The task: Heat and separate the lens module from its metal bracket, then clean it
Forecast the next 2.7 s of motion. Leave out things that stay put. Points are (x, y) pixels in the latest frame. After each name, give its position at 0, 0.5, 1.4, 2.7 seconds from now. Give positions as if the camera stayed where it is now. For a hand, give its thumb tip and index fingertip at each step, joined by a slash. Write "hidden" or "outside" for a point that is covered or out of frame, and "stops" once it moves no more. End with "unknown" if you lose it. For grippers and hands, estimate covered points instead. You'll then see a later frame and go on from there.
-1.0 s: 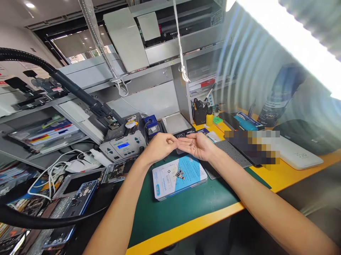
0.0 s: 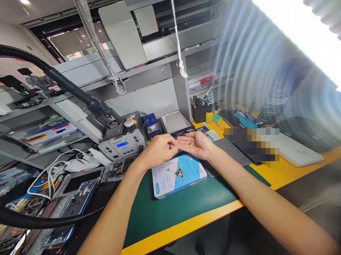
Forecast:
left hand: (176, 148)/(177, 151) (177, 144)/(178, 144) (182, 159)/(177, 160) (193, 135)/(189, 137)

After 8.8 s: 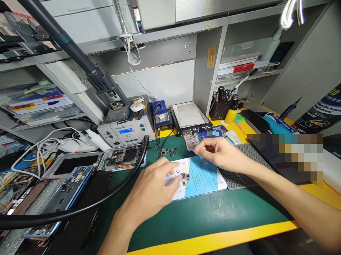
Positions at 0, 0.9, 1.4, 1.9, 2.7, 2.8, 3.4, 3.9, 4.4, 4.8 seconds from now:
metal tweezers: hidden hidden hidden hidden hidden hidden hidden (227, 155) (261, 133) (205, 136)
left hand: (175, 173)/(180, 172) (174, 173)/(176, 176) (175, 168)/(176, 175) (171, 161)/(171, 164) (187, 171)/(193, 172) (187, 171)/(193, 172) (186, 161)/(186, 166) (171, 156)/(171, 156) (172, 156)/(173, 161) (177, 159)/(178, 165)
right hand: (197, 153)/(198, 157) (197, 152)/(196, 157) (197, 152)/(197, 157) (196, 153)/(196, 158) (194, 167)/(193, 169) (194, 166)/(193, 169) (204, 149)/(205, 153) (227, 157)/(228, 156) (241, 131)/(227, 133) (203, 133)/(196, 138)

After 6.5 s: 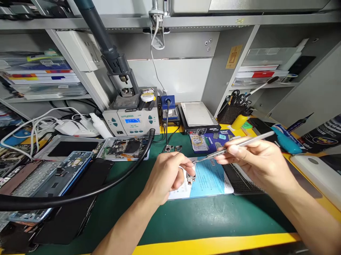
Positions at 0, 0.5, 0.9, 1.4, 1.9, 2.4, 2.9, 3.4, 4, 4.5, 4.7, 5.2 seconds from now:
metal tweezers: (234, 147) (224, 146) (224, 147) (224, 148) (219, 152) (218, 153) (220, 154) (221, 153) (222, 153) stops
tiny black square lens frame: (193, 162) (195, 161) (196, 162) (196, 164) (194, 172) (194, 173) hidden hidden hidden hidden hidden hidden
left hand: (189, 160)/(191, 171) (193, 162)/(194, 172) (194, 165)/(195, 173) (192, 166)/(192, 172) (185, 180)/(187, 177) (188, 180)/(186, 179) (187, 180)/(185, 178) (185, 179)/(192, 179) (186, 180)/(197, 180) (185, 177)/(193, 178) (186, 178)/(188, 173) (187, 177)/(184, 179)
right hand: (228, 149)/(226, 147) (222, 143)/(220, 147) (222, 143)/(219, 147) (220, 145)/(219, 148) (213, 151)/(214, 154) (212, 153)/(213, 156) (212, 155)/(213, 157) (213, 155)/(213, 157) (214, 156)/(214, 159) (215, 155)/(215, 159) (214, 157)/(216, 163) (214, 158)/(216, 164)

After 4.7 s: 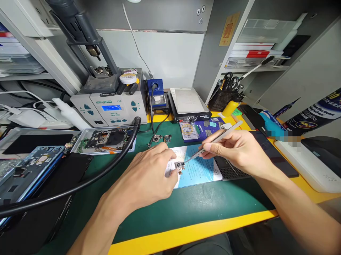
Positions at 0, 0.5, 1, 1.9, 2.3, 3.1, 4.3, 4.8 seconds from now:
metal tweezers: (214, 141) (215, 142) (214, 142) (216, 139) (219, 138) (222, 148) stops
left hand: (174, 168)/(176, 163) (175, 168)/(172, 170) (174, 167)/(171, 171) (175, 169)/(173, 170) (175, 168)/(178, 168) stops
right hand: (204, 145)/(206, 151) (204, 146)/(206, 153) (203, 147)/(208, 155) (204, 144)/(206, 150) (209, 144)/(210, 147) (209, 158)/(206, 160) (210, 157)/(206, 157) (209, 158)/(207, 161)

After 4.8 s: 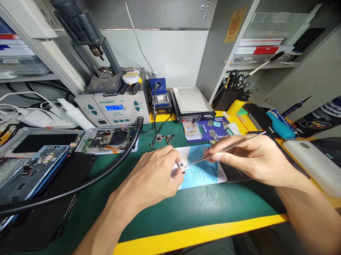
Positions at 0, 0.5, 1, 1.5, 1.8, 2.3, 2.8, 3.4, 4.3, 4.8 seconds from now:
metal tweezers: (227, 148) (226, 149) (230, 138) (227, 140) (223, 137) (256, 134) (309, 146) (310, 136) (335, 188) (290, 173)
left hand: (178, 167)/(178, 168) (177, 167)/(177, 169) (177, 169)/(176, 167) (183, 168)/(179, 161) (175, 167)/(179, 163) (169, 141)/(157, 155) (168, 140)/(167, 142) (171, 147)/(173, 148) (194, 159)/(198, 164) (201, 166)/(200, 167)
right hand: (213, 160)/(211, 163) (211, 160)/(207, 160) (214, 147)/(217, 155) (213, 149)/(217, 157) (212, 143)/(212, 146) (233, 132)/(231, 127) (284, 140)/(276, 138) (289, 127)/(276, 129) (290, 171)/(276, 159) (275, 166)/(257, 157)

